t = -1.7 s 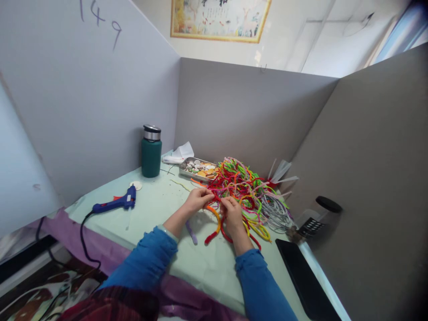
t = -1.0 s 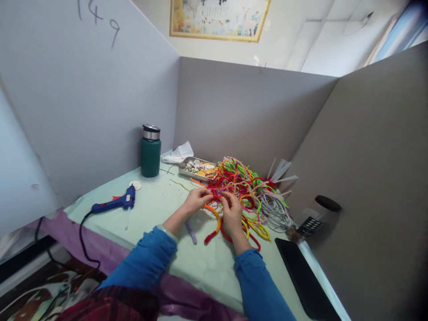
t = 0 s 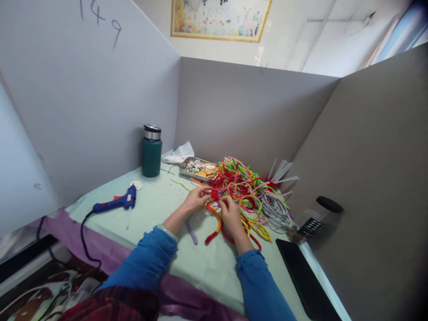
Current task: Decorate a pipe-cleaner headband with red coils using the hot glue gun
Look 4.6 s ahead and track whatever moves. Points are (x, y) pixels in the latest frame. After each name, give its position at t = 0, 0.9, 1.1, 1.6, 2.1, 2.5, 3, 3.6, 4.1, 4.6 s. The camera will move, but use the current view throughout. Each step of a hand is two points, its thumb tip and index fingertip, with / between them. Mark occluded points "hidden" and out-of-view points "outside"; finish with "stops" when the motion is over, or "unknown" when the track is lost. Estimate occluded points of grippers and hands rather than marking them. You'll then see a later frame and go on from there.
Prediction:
left hand: (211, 196)/(213, 190) (215, 196)/(211, 200) (216, 195)/(211, 198) (213, 203)/(215, 202) (213, 201)/(213, 203) (216, 195)/(212, 198) (213, 202)/(216, 201) (217, 199)/(217, 200) (218, 195)/(216, 196) (216, 194)/(214, 195)

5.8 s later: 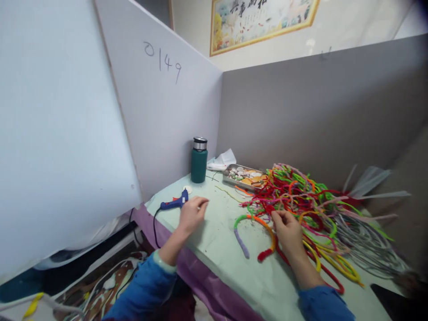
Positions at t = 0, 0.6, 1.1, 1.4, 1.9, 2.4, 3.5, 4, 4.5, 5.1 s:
blue hot glue gun: (177, 202) (177, 202) (179, 203) (188, 193) (179, 200) stops
left hand: (207, 203)/(210, 203) (163, 208)/(164, 204) (165, 206)/(171, 203) (191, 202)/(193, 200) (268, 210)/(268, 213) (265, 212)/(263, 209) (272, 210)/(272, 212) (276, 210)/(277, 213) (271, 208)/(272, 208) (269, 210)/(269, 212)

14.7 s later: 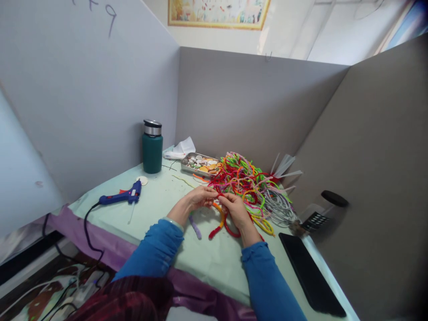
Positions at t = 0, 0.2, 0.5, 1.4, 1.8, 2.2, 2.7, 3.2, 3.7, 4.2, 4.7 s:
rainbow pipe-cleaner headband: (215, 205) (215, 205) (215, 205) (215, 205) (215, 205) (215, 205) (213, 205) (212, 211) (214, 199) (215, 198) (212, 195)
left hand: (219, 196)/(218, 195) (219, 196)/(219, 195) (219, 197)/(219, 196) (219, 199)/(218, 197) (219, 193)/(216, 195) (220, 193)/(217, 197) (210, 205)/(209, 202) (208, 213)/(209, 207) (215, 200)/(214, 200) (218, 201)/(220, 195) (216, 195)/(216, 194)

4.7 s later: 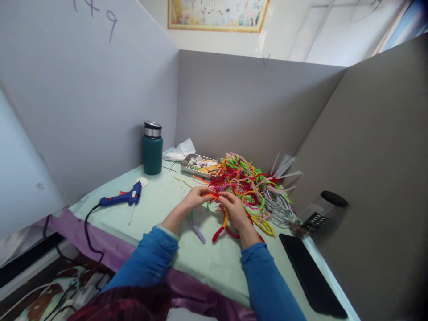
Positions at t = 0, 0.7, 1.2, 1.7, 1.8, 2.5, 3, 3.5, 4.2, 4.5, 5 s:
rainbow pipe-cleaner headband: (211, 196) (211, 198) (212, 196) (211, 194) (211, 194) (218, 186) (217, 186) (216, 187) (215, 192) (215, 216) (215, 216)
left hand: (216, 196)/(216, 195) (216, 199)/(217, 194) (213, 195)/(211, 195) (212, 188)/(212, 189) (210, 188)/(211, 187) (215, 193)/(214, 192) (218, 195)/(216, 190) (218, 196)/(215, 193) (214, 207)/(216, 202) (218, 200)/(216, 200) (212, 201)/(211, 200)
right hand: (220, 197)/(219, 195) (219, 196)/(216, 196) (217, 196)/(218, 194) (223, 194)/(221, 191) (223, 194)/(223, 190) (223, 192)/(220, 194) (222, 193)/(221, 197) (220, 195)/(218, 199) (224, 194)/(225, 197) (221, 195)/(221, 198) (225, 196)/(226, 200)

